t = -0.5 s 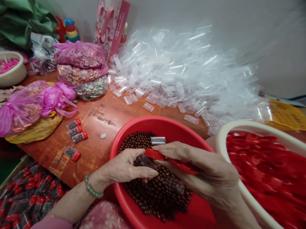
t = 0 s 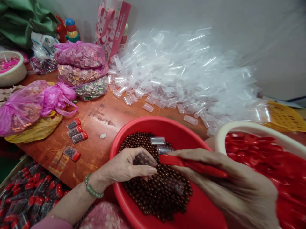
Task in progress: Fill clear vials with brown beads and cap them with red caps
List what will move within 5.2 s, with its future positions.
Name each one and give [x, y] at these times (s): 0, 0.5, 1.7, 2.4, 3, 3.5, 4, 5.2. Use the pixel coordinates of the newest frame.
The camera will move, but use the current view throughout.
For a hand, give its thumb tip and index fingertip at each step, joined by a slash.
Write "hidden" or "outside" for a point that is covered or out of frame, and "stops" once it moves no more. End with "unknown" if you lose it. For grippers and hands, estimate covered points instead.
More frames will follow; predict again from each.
clear vial with brown beads: [144, 160] [142, 161] [139, 165] [138, 161] [134, 163] [129, 159] hidden [77, 136]
red cap: [170, 160] [148, 156] [144, 162] [141, 150] [135, 154] hidden hidden [83, 133]
spare red cap: [207, 169] hidden [166, 172] hidden hidden hidden hidden hidden
clear vial with brown beads: [175, 187] [175, 187] [175, 187] [175, 187] [175, 187] [175, 187] [175, 187] [154, 174]
left hand: [164, 172]/[154, 166] [158, 172]/[153, 170] [149, 160]/[143, 172] [132, 137]/[149, 165] [131, 146]/[142, 150] [138, 147]/[138, 150] unknown
right hand: [175, 167]/[178, 156] [161, 170]/[153, 164] [156, 173]/[161, 158] [130, 166]/[139, 144] [131, 163]/[134, 145] [148, 167]/[143, 144] [149, 182]/[143, 159] [178, 191]/[180, 184]

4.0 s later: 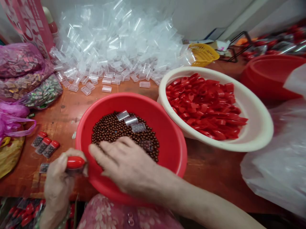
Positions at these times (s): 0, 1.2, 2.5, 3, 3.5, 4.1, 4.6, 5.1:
clear vial with brown beads: [147, 146] [129, 149] [120, 150] [119, 147] [118, 148] [105, 156] [103, 155] [107, 159]
red cap: hidden hidden hidden hidden [183, 129] [112, 160] [110, 159] [114, 156]
right hand: [107, 164]/[97, 147] [127, 158]/[124, 153] unknown

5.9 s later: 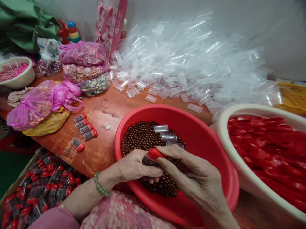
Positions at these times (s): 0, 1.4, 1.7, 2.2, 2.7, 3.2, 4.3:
clear vial with brown beads: [150, 161] hidden [84, 136] stops
red cap: [155, 154] hidden [86, 133] [85, 130] stops
clear plastic vial: [161, 128] [161, 128] [161, 128] [164, 127] [167, 126] [154, 133] hidden
right hand: [159, 160]/[155, 152] [145, 169]/[141, 151] [178, 139]/[173, 135] [164, 137]/[164, 131] [168, 142]/[169, 138] [169, 144]/[166, 136] [149, 155]/[151, 157]

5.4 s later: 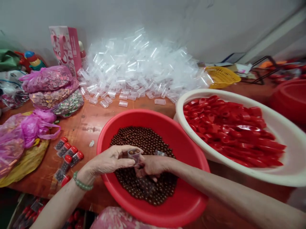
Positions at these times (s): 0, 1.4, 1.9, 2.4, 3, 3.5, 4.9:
clear plastic vial: [134, 156] [131, 153] [127, 157] [133, 161] [128, 159] [124, 156] [129, 162]
red cap: hidden hidden hidden hidden [150, 148] [153, 153] [144, 151]
left hand: [138, 163]/[143, 153] [138, 172]/[143, 148] [130, 173]/[141, 148] [140, 167]/[145, 160] [146, 164]/[138, 156] [144, 160]/[136, 158] [141, 165]/[140, 161]

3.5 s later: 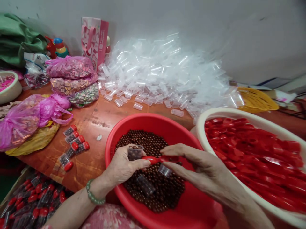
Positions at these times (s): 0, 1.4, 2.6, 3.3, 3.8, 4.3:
clear plastic vial: [136, 153] [139, 161] [137, 157] [136, 155] [133, 155] [130, 155]
red cap: [167, 158] [158, 153] [150, 152] [141, 147] [138, 148] [133, 147]
left hand: [157, 162]/[147, 159] [152, 167]/[150, 162] [148, 163]/[149, 161] [148, 162]/[146, 164] [146, 159]/[142, 166] [140, 158]/[138, 171]
right hand: [163, 163]/[161, 157] [155, 155]/[161, 151] [155, 157]/[152, 152] [143, 150]/[142, 146] [138, 162]/[139, 147] [133, 160]/[129, 141]

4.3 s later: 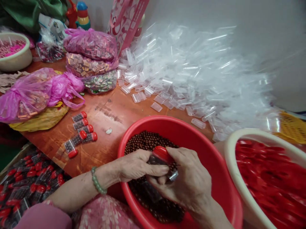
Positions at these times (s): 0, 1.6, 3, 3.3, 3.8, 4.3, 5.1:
clear plastic vial: [157, 162] [145, 170] [89, 147] stops
red cap: [162, 153] [149, 158] [97, 145] stops
clear plastic vial: [152, 193] [152, 193] [154, 186] [149, 175] [146, 171] [153, 173] [166, 176]
right hand: [152, 165]/[160, 146] [150, 172]/[150, 152] [158, 175]/[151, 178] [148, 178]/[146, 175] [158, 168]/[160, 175] [205, 156]/[195, 162] [211, 167]/[186, 160]

